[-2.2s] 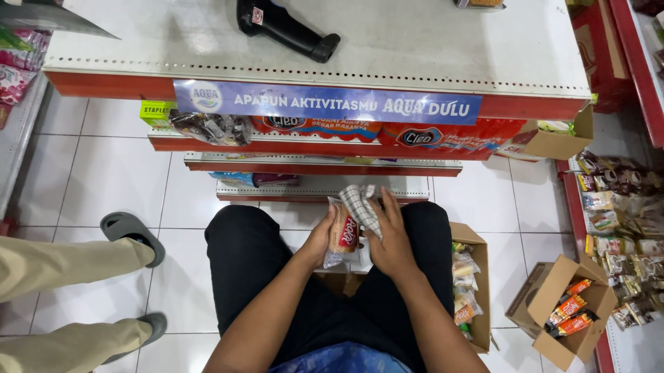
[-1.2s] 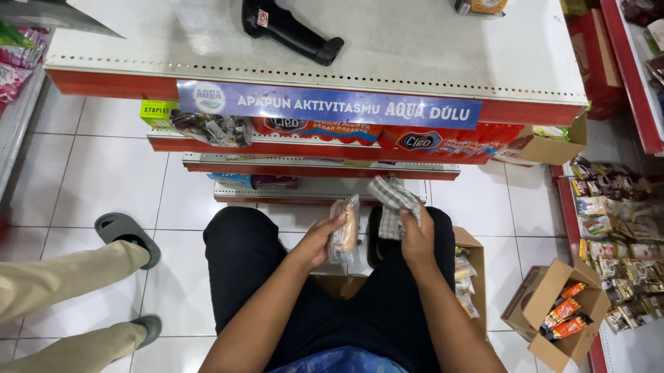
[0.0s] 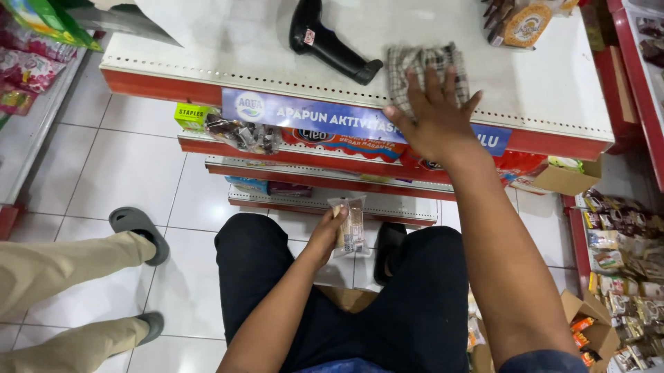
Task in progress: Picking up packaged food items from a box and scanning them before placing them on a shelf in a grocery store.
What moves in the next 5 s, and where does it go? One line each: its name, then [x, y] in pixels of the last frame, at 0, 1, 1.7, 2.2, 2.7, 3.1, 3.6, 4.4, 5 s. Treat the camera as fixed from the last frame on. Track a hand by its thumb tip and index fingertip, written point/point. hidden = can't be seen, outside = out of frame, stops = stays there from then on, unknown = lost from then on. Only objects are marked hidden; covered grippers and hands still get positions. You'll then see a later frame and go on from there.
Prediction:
red-label Aoka bread packet: [350, 226] [340, 212] [335, 205] [334, 205] [342, 213] [330, 216] [333, 218] [367, 228] [367, 221]
black barcode scanner: [328, 46] [390, 231] [391, 253] [384, 239] [320, 81] [295, 51] [316, 77] stops
left hand: [344, 208]/[350, 209] [322, 201]/[331, 199] [309, 198]/[323, 192] [309, 197]/[326, 192] [326, 203]/[335, 194] [323, 202]/[350, 201] [332, 212]/[348, 216] [341, 217]/[354, 223] [349, 222]/[355, 220]
right hand: [390, 102]/[414, 60] [390, 258]/[380, 221] [385, 257]/[377, 249] [375, 252]/[372, 241] [330, 116]/[336, 65] [307, 83]/[312, 36] [367, 191]/[372, 170] [390, 232]/[388, 231] [387, 232]/[387, 228]

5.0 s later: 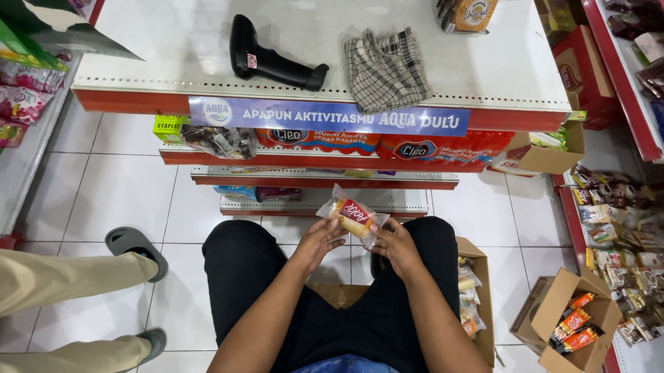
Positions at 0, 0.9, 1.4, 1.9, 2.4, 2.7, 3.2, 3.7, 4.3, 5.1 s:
red-label Aoka bread packet: [353, 217] [343, 229] [329, 237] [390, 198] [424, 33] [417, 4] outside outside outside outside
checkered cloth: [386, 70] [386, 70] [372, 79] [457, 99] [511, 111] [507, 113] [507, 112] [503, 115] [504, 115] [512, 113]
left hand: [334, 219]/[342, 218] [352, 250]/[341, 216] [337, 238]/[320, 195] [361, 188]/[344, 146] [416, 70]/[393, 36] [394, 36]/[380, 17] [392, 12]/outside [401, 10]/outside outside [410, 21]/outside
right hand: [372, 225]/[373, 221] [366, 244]/[366, 229] [384, 101]/[401, 75] [468, 95]/[487, 87] [518, 117]/[543, 116] [514, 120]/[537, 120] [513, 122]/[537, 118] [510, 123]/[535, 119] [511, 125]/[533, 121] [516, 123]/[542, 118]

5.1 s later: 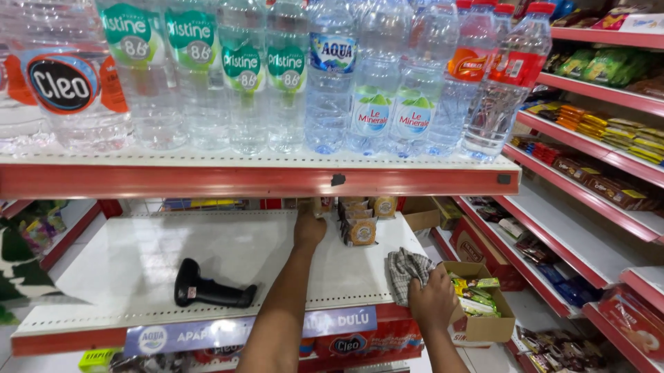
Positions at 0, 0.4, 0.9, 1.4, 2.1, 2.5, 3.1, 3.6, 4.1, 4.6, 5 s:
checkered cloth: [409, 273] [408, 277] outside outside outside outside outside outside outside outside outside
left hand: [325, 217]/[316, 202] [340, 292]/[328, 269] [341, 335]/[334, 293] outside/[311, 348] outside outside outside outside outside outside outside
right hand: [415, 280]/[432, 273] [410, 290]/[426, 281] outside outside outside outside outside outside outside outside outside

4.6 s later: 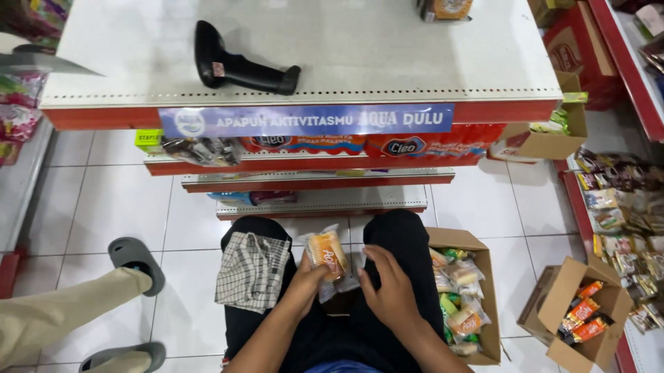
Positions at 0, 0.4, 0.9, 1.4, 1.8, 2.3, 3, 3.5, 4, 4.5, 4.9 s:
orange-label Aoka bread packet: [328, 259] [343, 241] [349, 243] [332, 282] [327, 243] [325, 264] [331, 250] [334, 254] [333, 242] [324, 232] [312, 229]
checkered cloth: [252, 271] [249, 270] [277, 245] [338, 248] [369, 286] [335, 237] [236, 247] [227, 265] stops
black barcode scanner: [238, 67] [238, 67] [238, 67] [238, 67] [238, 67] [238, 67] [238, 67] [238, 67] [280, 86] [381, 271] [374, 282]
left hand: [330, 266]/[322, 240] [336, 250]/[341, 249] [335, 248]/[343, 251] [325, 245]/[346, 244] [312, 231]/[326, 227] [314, 232]/[345, 234] [320, 238]/[336, 231] [336, 245]/[333, 231] [333, 240]/[327, 225] [322, 236]/[317, 219] [311, 233]/[298, 220]
right hand: [360, 271]/[364, 250] [254, 261]/[275, 217] [289, 253]/[290, 240] [360, 274]/[327, 247] [378, 290]/[372, 277] [341, 251]/[347, 219] [248, 292]/[233, 252] [249, 125]/[249, 103] [291, 140]/[301, 94] [383, 286]/[383, 268] [373, 281]/[361, 279]

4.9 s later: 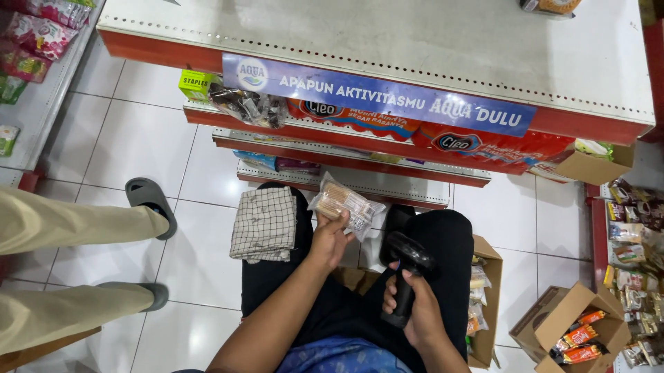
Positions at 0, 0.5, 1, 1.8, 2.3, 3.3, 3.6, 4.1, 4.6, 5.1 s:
orange-label Aoka bread packet: [345, 207] [348, 208] [351, 210] [356, 221] [350, 223] [370, 243] [393, 222] [397, 241] [445, 223] [460, 58]
black barcode scanner: [407, 273] [401, 264] [404, 209] [285, 6] [283, 45] stops
left hand: [345, 211]/[331, 195] [349, 216]/[339, 198] [357, 214]/[348, 198] [356, 211]/[365, 209] [363, 226]/[340, 211] [362, 235]/[354, 207] [369, 225]/[359, 189] [374, 199]/[368, 178] [411, 169]/[403, 150] [440, 61]/[420, 29]
right hand: [405, 271]/[390, 267] [401, 261]/[385, 258] [391, 234]/[397, 209] [289, 39]/outside [349, 162]/[350, 147] [374, 203]/[375, 204] [409, 196]/[410, 198] [343, 245]/[410, 204] [336, 239]/[382, 211] [523, 95]/[537, 71]

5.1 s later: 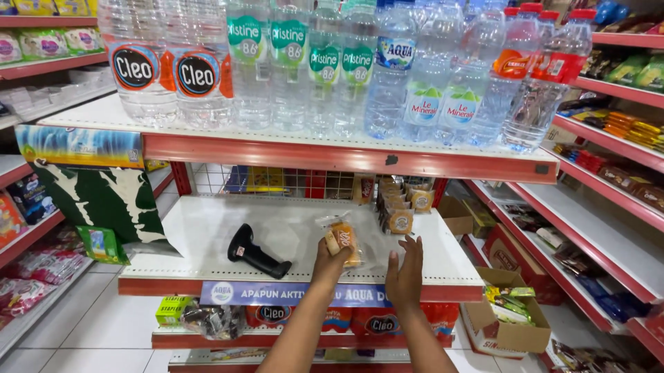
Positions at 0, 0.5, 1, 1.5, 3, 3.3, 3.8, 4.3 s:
orange-label Aoka bread packet: [341, 241] [351, 211] [346, 202] [344, 192] [350, 180] [350, 180] hidden hidden
left hand: [349, 247]/[336, 234] [349, 229]/[339, 211] [338, 215]/[331, 200] [338, 203]/[329, 188] [362, 260]/[352, 241] [369, 295]/[353, 261] outside/[479, 359] outside
right hand: [393, 256]/[399, 244] [378, 255]/[394, 247] [375, 256]/[392, 249] [374, 255]/[391, 249] [380, 260]/[387, 250] [400, 306]/[413, 281] outside outside

